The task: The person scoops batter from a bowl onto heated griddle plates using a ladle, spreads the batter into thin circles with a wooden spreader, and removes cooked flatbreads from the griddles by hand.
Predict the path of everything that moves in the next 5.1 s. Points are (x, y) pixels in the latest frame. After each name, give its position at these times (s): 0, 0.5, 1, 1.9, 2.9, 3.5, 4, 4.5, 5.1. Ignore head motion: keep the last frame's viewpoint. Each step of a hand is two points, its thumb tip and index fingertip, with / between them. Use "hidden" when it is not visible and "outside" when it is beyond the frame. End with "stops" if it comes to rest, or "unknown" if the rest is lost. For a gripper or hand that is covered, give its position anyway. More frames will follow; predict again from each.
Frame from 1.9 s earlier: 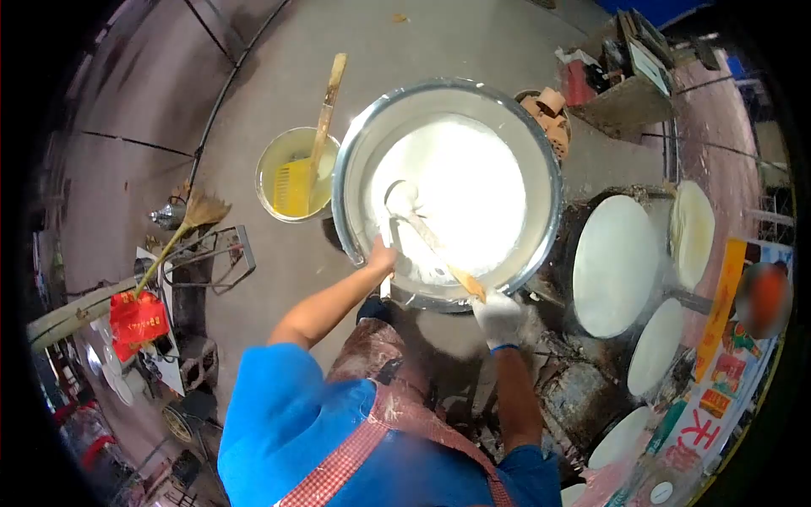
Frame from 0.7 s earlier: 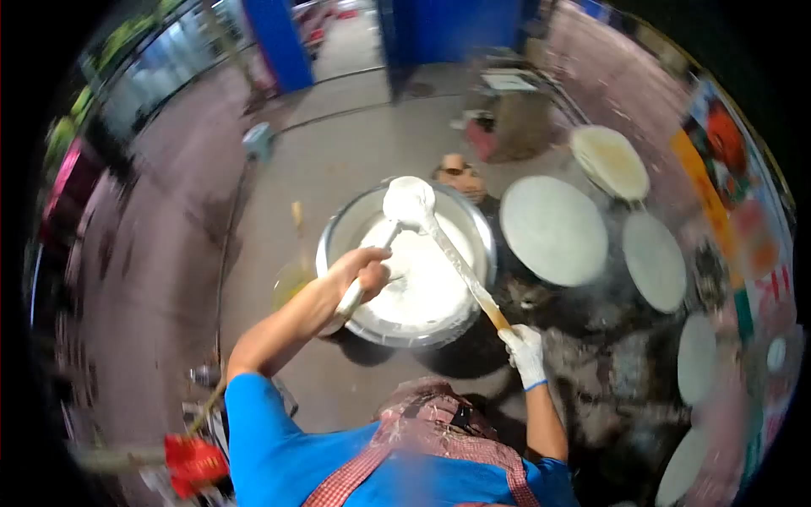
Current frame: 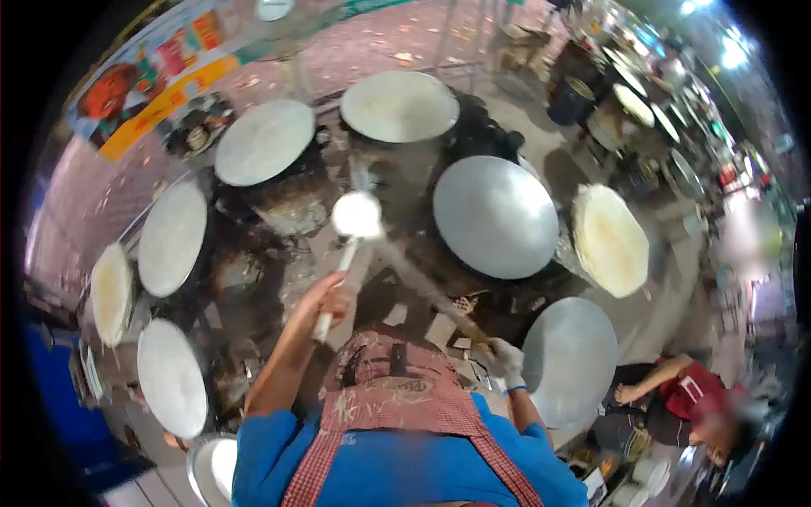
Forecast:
metal ladle with white handle: (348, 253) (505, 190) (501, 135) (396, 197) (345, 238) (323, 256) (307, 265) (284, 250) (282, 265)
long wooden spreader: (431, 292) (531, 252) (531, 223) (549, 234) (514, 207) (499, 184) (475, 210) (436, 237) (498, 274)
left hand: (339, 278)/(346, 283) (488, 209)/(495, 190) (466, 170)/(478, 145) (371, 234)/(378, 208) (345, 279)/(336, 257) (329, 294)/(318, 272) (312, 304)/(302, 281) (271, 286)/(274, 266) (261, 283)/(256, 302)
right hand: (482, 348)/(486, 343) (515, 306)/(524, 300) (511, 263)/(515, 264) (534, 264)/(532, 262) (544, 240)/(541, 245) (538, 220)/(537, 226) (534, 248)/(530, 249) (432, 305)/(438, 302) (470, 310)/(477, 309)

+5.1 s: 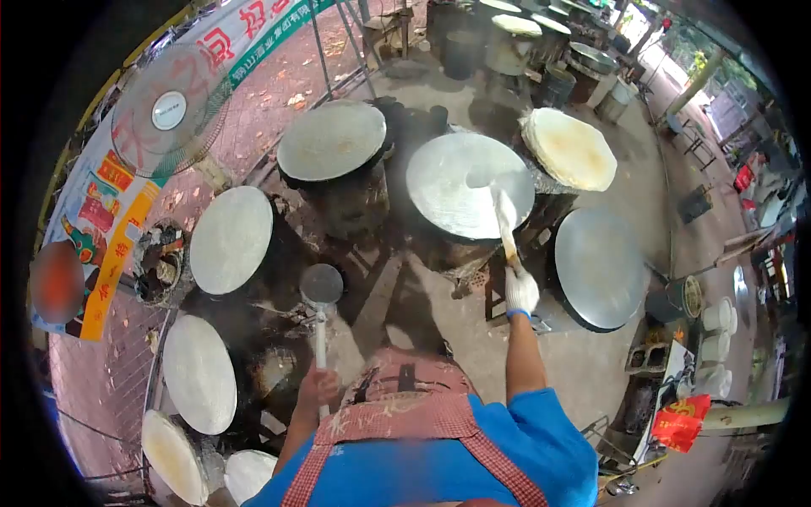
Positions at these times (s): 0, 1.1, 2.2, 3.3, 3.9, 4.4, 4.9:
metal ladle with white handle: (321, 330) (374, 296) (362, 249) (387, 230) (304, 251) (299, 251) (307, 255)
long wooden spreader: (504, 226) (525, 178) (506, 195) (444, 186) (373, 186) (284, 187) (379, 6)
large thin round flatbread: (332, 139) (332, 139) (332, 139) (332, 139) (332, 139) (326, 138) (358, 66)
left hand: (312, 358)/(319, 376) (374, 331)/(376, 319) (356, 269)/(349, 279) (386, 246)/(394, 246) (306, 263)/(311, 265) (299, 263)/(305, 267) (308, 260)/(310, 262)
right hand: (501, 268)/(505, 265) (535, 224)/(536, 226) (530, 227)/(532, 228) (474, 250)/(477, 239) (417, 206)/(422, 201) (332, 171)/(328, 161) (390, 47)/(391, 50)

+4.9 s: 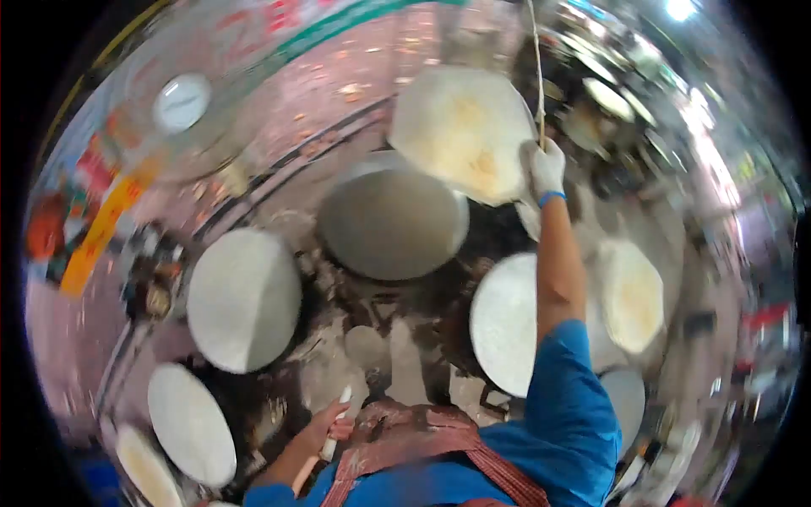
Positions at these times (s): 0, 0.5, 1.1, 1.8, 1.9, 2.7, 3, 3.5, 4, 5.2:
metal ladle with white handle: (346, 395) (449, 409) (454, 459) outside outside outside hidden hidden outside (645, 418)
long wooden spreader: (539, 74) (704, 329) (587, 493) outside outside outside hidden outside outside (633, 450)
large thin round flatbread: (464, 133) (645, 287) (629, 292) stops
left hand: (347, 404)/(348, 404) (433, 427)/(451, 423) (448, 479)/(462, 485) outside outside outside unknown
right hand: (529, 147)/(527, 149) (666, 334)/(664, 334) (611, 349)/(605, 349) outside outside outside outside outside outside (618, 477)/(622, 472)

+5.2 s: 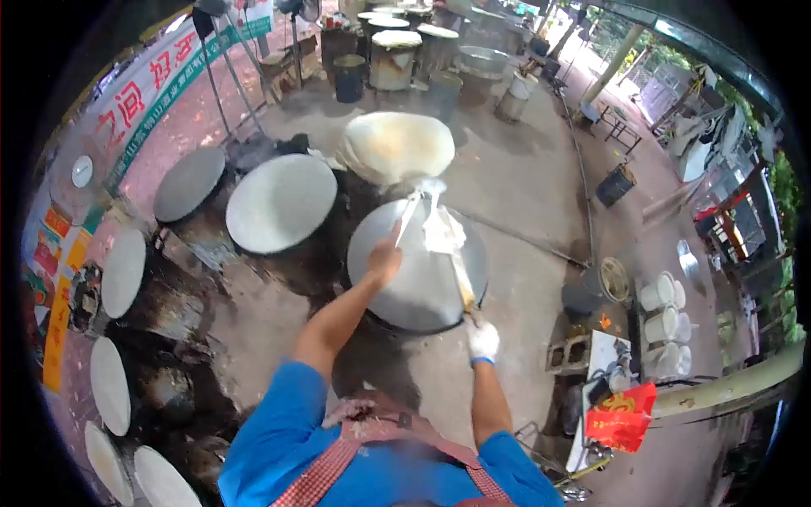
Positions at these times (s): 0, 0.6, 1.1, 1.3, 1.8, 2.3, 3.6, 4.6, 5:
metal ladle with white handle: (408, 213) (328, 300) (308, 311) (307, 329) (312, 361) (313, 370) (309, 406) (269, 427) (269, 438)
long wooden spreader: (460, 273) (418, 244) (461, 250) (429, 268) (450, 232) (424, 251) (423, 274) (382, 336) (396, 339)
left hand: (392, 252)/(395, 222) (318, 345)/(315, 315) (315, 357)/(305, 331) (319, 369)/(312, 354) (327, 394)/(318, 386) (333, 398)/(322, 394) (328, 429)/(326, 434) (276, 459)/(278, 449) (278, 478)/(279, 456)
right hand: (468, 319)/(475, 312) (435, 294)/(440, 292) (464, 297)/(461, 294) (461, 297)/(456, 295) (484, 266)/(485, 276) (475, 270)/(473, 276) (484, 267)/(486, 269) (407, 379)/(412, 367) (414, 376)/(420, 370)

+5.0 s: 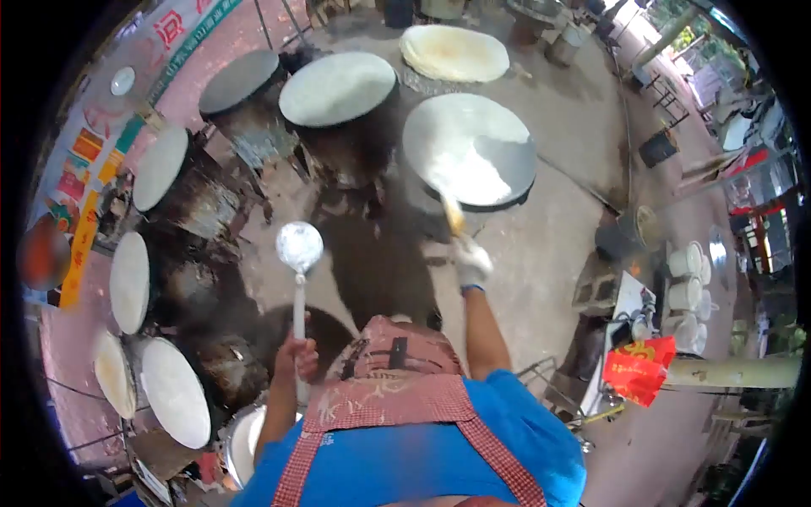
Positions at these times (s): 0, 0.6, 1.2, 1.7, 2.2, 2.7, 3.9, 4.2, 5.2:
metal ladle with white handle: (300, 292) (338, 275) (377, 264) (351, 261) (343, 240) (427, 147) (296, 315) (299, 312) (290, 390)
long wooden spreader: (449, 203) (507, 176) (537, 177) (541, 168) (526, 153) (540, 173) (391, 241) (400, 249) (325, 276)
left hand: (300, 340)/(306, 316) (333, 318)/(340, 298) (380, 298)/(379, 282) (353, 294)/(355, 281) (340, 267)/(336, 278) (434, 172)/(423, 176) (302, 342)/(309, 334) (304, 336)/(311, 329) (311, 394)/(318, 395)
right hand: (463, 241)/(468, 240) (510, 219)/(513, 218) (537, 212)/(541, 210) (532, 197)/(528, 205) (536, 185)/(540, 189) (542, 230)/(545, 232) (419, 236)/(416, 229) (426, 240)/(418, 228) (373, 257)/(369, 255)

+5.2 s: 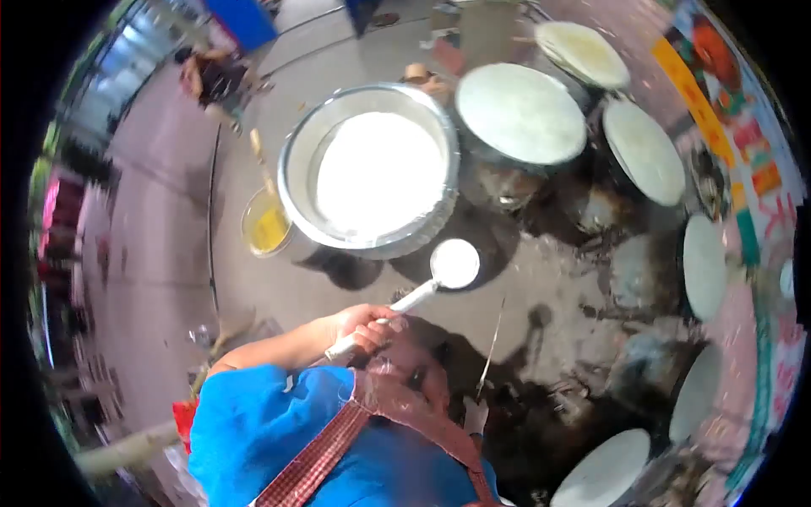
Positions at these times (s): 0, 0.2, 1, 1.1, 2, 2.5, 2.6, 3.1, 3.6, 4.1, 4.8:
metal ladle with white handle: (416, 297) (348, 255) (346, 220) (357, 218) (243, 121) (244, 129) (259, 129) (437, 107) (707, 326) (715, 392) (729, 345)
long wooden spreader: (492, 349) (484, 244) (383, 206) (378, 212) (359, 99) (381, 114) (373, 122) (505, 173) (644, 397) (702, 422) (720, 417)
left hand: (394, 311)/(386, 324) (339, 276)/(337, 283) (353, 228)/(352, 228) (362, 224)/(363, 228) (248, 146)/(244, 131) (240, 165)/(247, 154) (254, 161)/(263, 152) (415, 134)/(417, 140) (699, 323)/(698, 332) (708, 388)/(716, 385) (720, 331)/(729, 336)
right hand: (463, 400)/(470, 396) (496, 321)/(505, 308) (406, 224)/(417, 223) (404, 232)/(417, 232) (408, 147)/(409, 142) (443, 173)/(445, 157) (431, 180)/(432, 170) (534, 253)/(535, 253) (619, 441)/(618, 444) (678, 436)/(678, 441) (708, 418)/(704, 420)

